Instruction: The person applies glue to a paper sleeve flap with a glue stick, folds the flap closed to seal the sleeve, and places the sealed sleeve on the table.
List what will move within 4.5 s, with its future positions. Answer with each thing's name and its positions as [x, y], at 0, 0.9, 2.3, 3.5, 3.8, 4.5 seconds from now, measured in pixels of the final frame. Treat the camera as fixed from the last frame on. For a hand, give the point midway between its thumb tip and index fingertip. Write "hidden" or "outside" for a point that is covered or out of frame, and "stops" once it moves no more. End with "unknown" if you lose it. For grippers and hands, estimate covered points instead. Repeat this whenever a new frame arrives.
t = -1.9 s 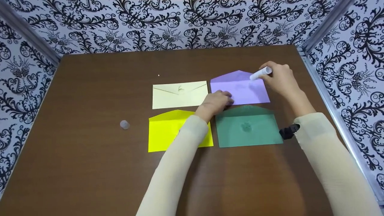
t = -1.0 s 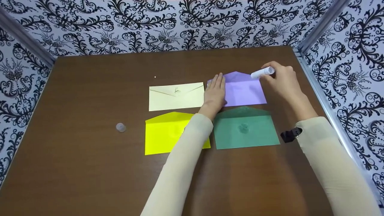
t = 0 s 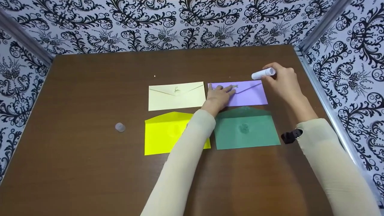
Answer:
white glue stick: [263, 74] [262, 75] [263, 75] [261, 73] [255, 75] [233, 92]
left hand: [231, 94] [236, 96] [236, 95] [224, 93] [216, 100] [182, 129]
right hand: [266, 73] [265, 74] [265, 75] [263, 73] [257, 75] [235, 93]

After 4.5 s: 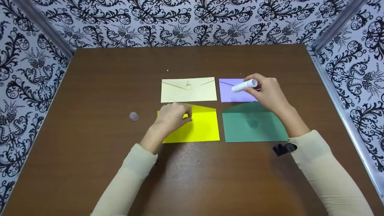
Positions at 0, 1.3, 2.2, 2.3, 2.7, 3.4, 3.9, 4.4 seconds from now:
white glue stick: [244, 86] [188, 116] [190, 115] [190, 117] [186, 119] [183, 116] [187, 116] [184, 119]
left hand: [192, 120] [176, 133] stops
right hand: [246, 87] [189, 117] [190, 116] [189, 117] [186, 120] [182, 116] [187, 116] [184, 119]

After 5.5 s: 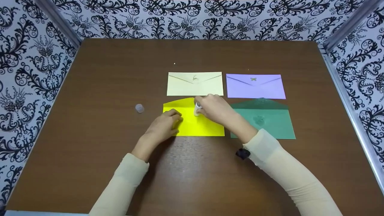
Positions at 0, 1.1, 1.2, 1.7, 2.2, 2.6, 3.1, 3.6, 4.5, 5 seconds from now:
white glue stick: [197, 109] [192, 115] [192, 114] [191, 113] [199, 103] [216, 98] [236, 102] [252, 106] [259, 108] [261, 109]
left hand: [182, 126] [181, 126] [181, 126] [181, 126] [182, 127] [181, 127] [181, 126] [185, 120] [195, 118] [194, 124]
right hand: [197, 110] [191, 116] [191, 116] [191, 114] [201, 105] [221, 100] [241, 105] [257, 109] [264, 112] [266, 113]

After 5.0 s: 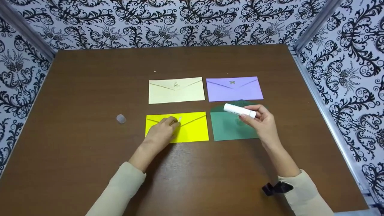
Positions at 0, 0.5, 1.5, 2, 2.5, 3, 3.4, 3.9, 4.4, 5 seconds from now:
white glue stick: [240, 111] [241, 111] [248, 111] [254, 112] [257, 112] [255, 112] [254, 113] [249, 113] [241, 114] [249, 114]
left hand: [178, 130] [181, 134] [182, 137] [189, 128] [216, 134] [230, 136] stops
right hand: [245, 114] [246, 114] [253, 113] [259, 115] [261, 114] [259, 112] [257, 113] [251, 113] [243, 113] [250, 115]

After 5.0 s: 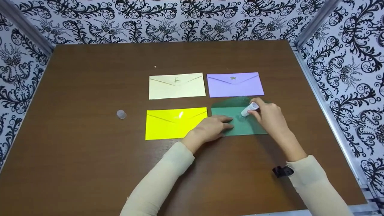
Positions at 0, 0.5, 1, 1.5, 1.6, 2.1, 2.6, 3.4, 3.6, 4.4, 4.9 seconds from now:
white glue stick: [250, 109] [247, 113] [243, 109] [250, 108] [252, 110] [249, 115] [243, 113] [247, 108] [249, 109] [248, 115] [243, 113]
right hand: [251, 110] [248, 113] [243, 109] [251, 109] [253, 110] [249, 115] [243, 112] [249, 109] [251, 109] [248, 115] [243, 112]

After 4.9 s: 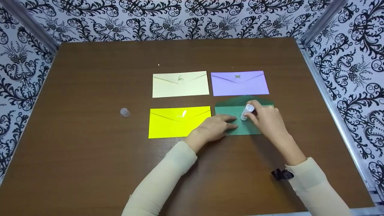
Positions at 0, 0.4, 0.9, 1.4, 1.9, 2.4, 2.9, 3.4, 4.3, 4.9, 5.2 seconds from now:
white glue stick: [247, 112] [247, 109] [254, 109] [254, 113] [250, 114] [246, 110] [252, 108] [256, 113] [267, 110] [270, 110] [274, 110]
right hand: [248, 111] [249, 108] [255, 109] [255, 113] [250, 114] [247, 109] [254, 108] [258, 113] [271, 111] [276, 112] [279, 112]

